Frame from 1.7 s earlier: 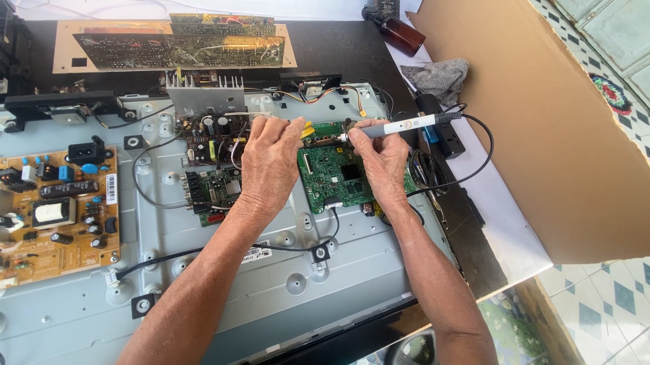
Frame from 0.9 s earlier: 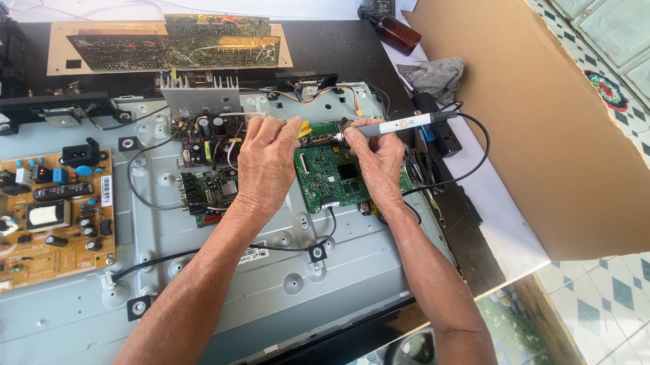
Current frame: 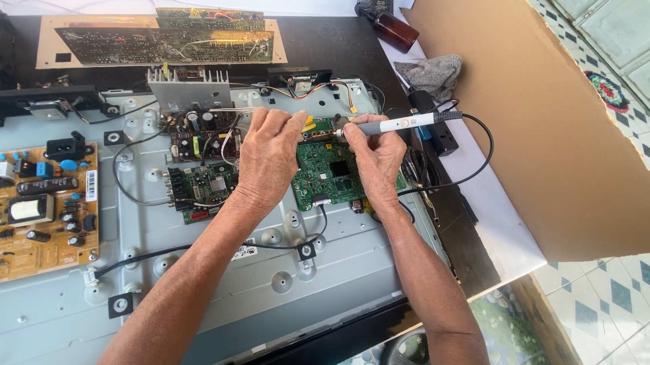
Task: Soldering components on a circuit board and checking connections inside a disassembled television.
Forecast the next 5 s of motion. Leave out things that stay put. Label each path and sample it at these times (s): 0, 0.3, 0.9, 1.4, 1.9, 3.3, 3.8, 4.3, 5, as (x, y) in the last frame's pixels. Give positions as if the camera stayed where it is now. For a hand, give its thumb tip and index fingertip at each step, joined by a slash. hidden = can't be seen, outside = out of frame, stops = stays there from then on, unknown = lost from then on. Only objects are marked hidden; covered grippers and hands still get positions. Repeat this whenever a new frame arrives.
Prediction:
grey and white soldering iron: (380, 127) (378, 126) (377, 126) (377, 126) (377, 126) (377, 126) (393, 127) (388, 127) (385, 126)
right hand: (347, 125)/(352, 124) (344, 124)/(351, 123) (343, 123)/(349, 123) (343, 123)/(349, 123) (343, 123)/(350, 123) (343, 123)/(350, 123) (360, 121)/(364, 122) stops

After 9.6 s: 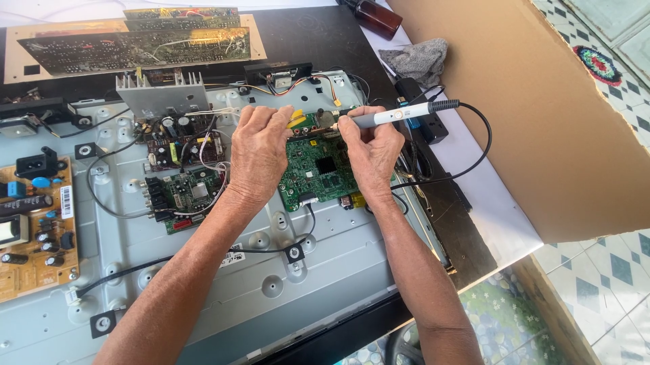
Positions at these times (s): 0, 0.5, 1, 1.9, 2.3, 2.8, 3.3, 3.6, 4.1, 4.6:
yellow solder wire spool: (296, 119) (296, 118) (297, 118) (307, 118) (306, 117) (304, 118) (291, 135) (286, 139) (285, 140) (285, 134)
left hand: (291, 128)/(290, 111) (292, 128)/(291, 110) (292, 128)/(291, 110) (302, 129)/(303, 110) (301, 129)/(301, 110) (299, 130)/(299, 110) (286, 147)/(288, 127) (284, 149)/(283, 130) stops
right hand: (342, 116)/(350, 116) (342, 115)/(349, 115) (342, 114)/(350, 114) (349, 116)/(357, 115) (345, 114)/(353, 114) (347, 115)/(355, 117) (339, 121)/(346, 121) (336, 124)/(343, 124) (333, 127)/(339, 126) (327, 125)/(334, 124)

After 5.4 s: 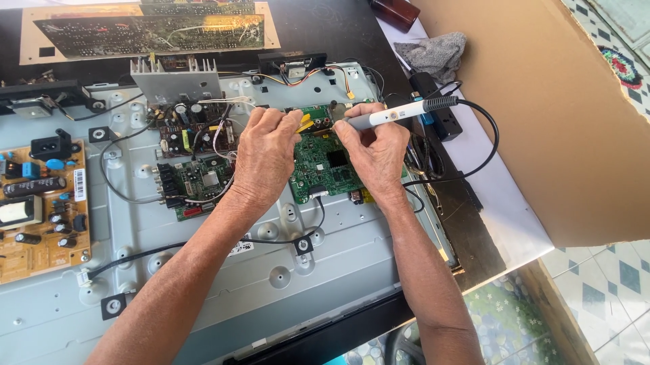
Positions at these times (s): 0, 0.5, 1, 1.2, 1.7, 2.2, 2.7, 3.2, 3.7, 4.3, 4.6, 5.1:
grey and white soldering iron: (376, 118) (372, 118) (371, 127) (371, 137) (369, 140) (371, 143) (390, 124) (392, 122) (388, 125) stops
right hand: (338, 118)/(347, 115) (336, 119)/(345, 114) (330, 127)/(339, 122) (331, 124)/(340, 127) (326, 126)/(329, 126) (335, 139)/(330, 133) (349, 121)/(343, 117) (355, 117)/(357, 121) (352, 120)/(355, 125) stops

